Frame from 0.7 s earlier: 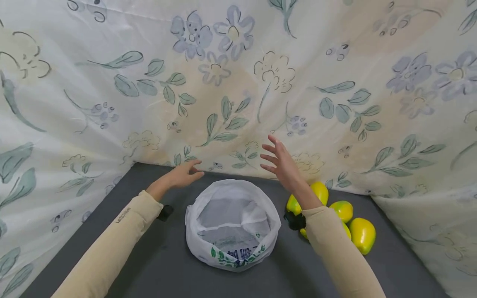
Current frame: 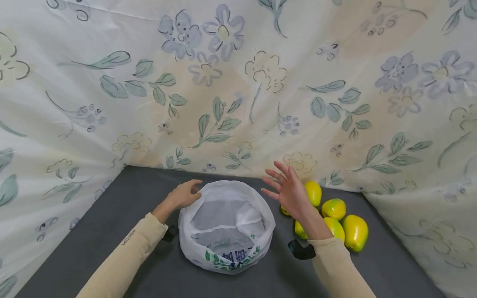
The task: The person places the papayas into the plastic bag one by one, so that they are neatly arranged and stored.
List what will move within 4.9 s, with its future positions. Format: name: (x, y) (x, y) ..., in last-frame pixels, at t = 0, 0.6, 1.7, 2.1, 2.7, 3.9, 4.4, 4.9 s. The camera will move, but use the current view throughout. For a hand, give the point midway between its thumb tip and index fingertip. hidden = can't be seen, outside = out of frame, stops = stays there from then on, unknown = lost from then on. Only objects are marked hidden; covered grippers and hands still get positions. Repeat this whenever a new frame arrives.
yellow-green papaya: (355, 233) (355, 233) (355, 233) (355, 233) (355, 233) (360, 224) (345, 197) (304, 186)
left hand: (202, 189) (201, 195) stops
right hand: (283, 163) (307, 180) (378, 199) (401, 212) (386, 220) (377, 218) (363, 193) (319, 178)

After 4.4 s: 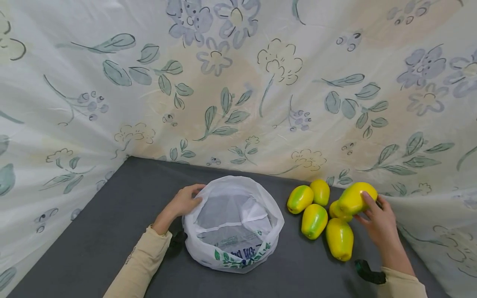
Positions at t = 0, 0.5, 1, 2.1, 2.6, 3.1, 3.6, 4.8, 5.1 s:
yellow-green papaya: (356, 199) (315, 186) (278, 186) (236, 195) (230, 199) (222, 199) stops
right hand: (374, 195) (331, 178) (290, 176) (244, 185) (238, 190) (234, 190) (234, 191) (254, 190) (262, 189)

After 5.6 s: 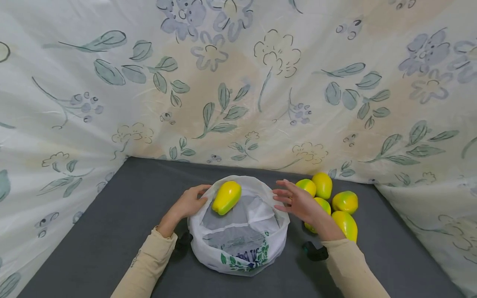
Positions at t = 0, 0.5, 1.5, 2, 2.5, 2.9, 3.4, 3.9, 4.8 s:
right hand: (282, 182) (304, 181) (343, 185) (363, 193) (384, 207) (381, 217) (367, 217) (357, 218) (357, 219)

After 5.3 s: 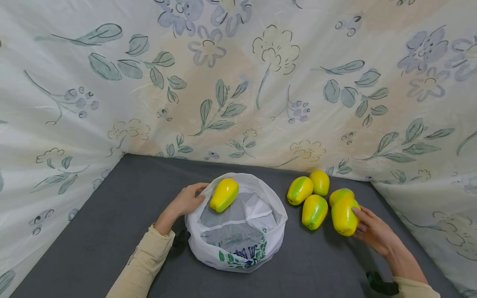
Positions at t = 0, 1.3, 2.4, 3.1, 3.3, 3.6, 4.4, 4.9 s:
yellow-green papaya: (345, 216) (292, 194) (249, 206) (227, 221) (223, 224) (218, 225) (212, 229) (213, 230)
right hand: (357, 207) (303, 182) (256, 193) (231, 207) (226, 208) (221, 211) (213, 216) (214, 217)

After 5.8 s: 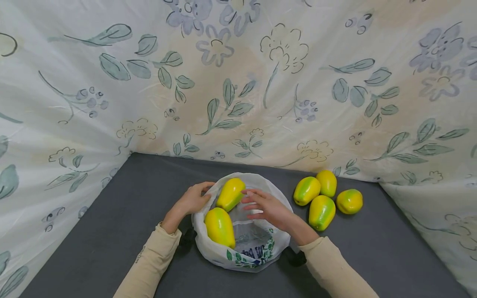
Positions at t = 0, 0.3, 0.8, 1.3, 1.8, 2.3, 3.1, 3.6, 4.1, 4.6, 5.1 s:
right hand: (246, 194) (261, 185) (287, 178) (313, 177) (339, 180) (355, 189) (352, 202) (347, 204) (336, 202) (332, 203) (340, 200)

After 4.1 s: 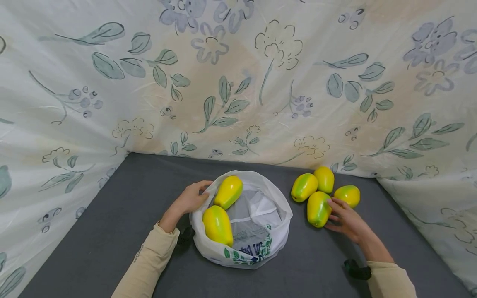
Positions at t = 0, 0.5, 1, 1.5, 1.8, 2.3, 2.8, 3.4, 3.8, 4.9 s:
yellow-green papaya: (319, 209) (320, 209) (325, 207) (317, 196) (303, 193) (283, 196) (263, 202) (245, 210) (242, 214) (237, 223)
right hand: (334, 199) (330, 200) (337, 197) (329, 186) (315, 182) (292, 184) (269, 190) (249, 199) (245, 202) (244, 203)

